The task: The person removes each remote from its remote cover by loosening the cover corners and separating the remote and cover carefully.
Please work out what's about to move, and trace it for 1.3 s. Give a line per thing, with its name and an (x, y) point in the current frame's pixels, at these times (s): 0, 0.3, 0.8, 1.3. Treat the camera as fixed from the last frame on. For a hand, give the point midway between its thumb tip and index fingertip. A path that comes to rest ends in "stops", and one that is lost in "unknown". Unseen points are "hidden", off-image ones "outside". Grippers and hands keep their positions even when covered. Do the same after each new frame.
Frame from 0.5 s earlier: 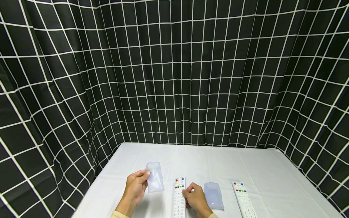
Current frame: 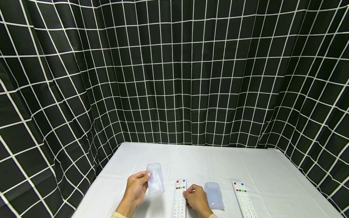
translucent remote cover: (155, 178) (156, 181) (156, 184) (155, 192)
left hand: (155, 174) (156, 176) (156, 180) (156, 187)

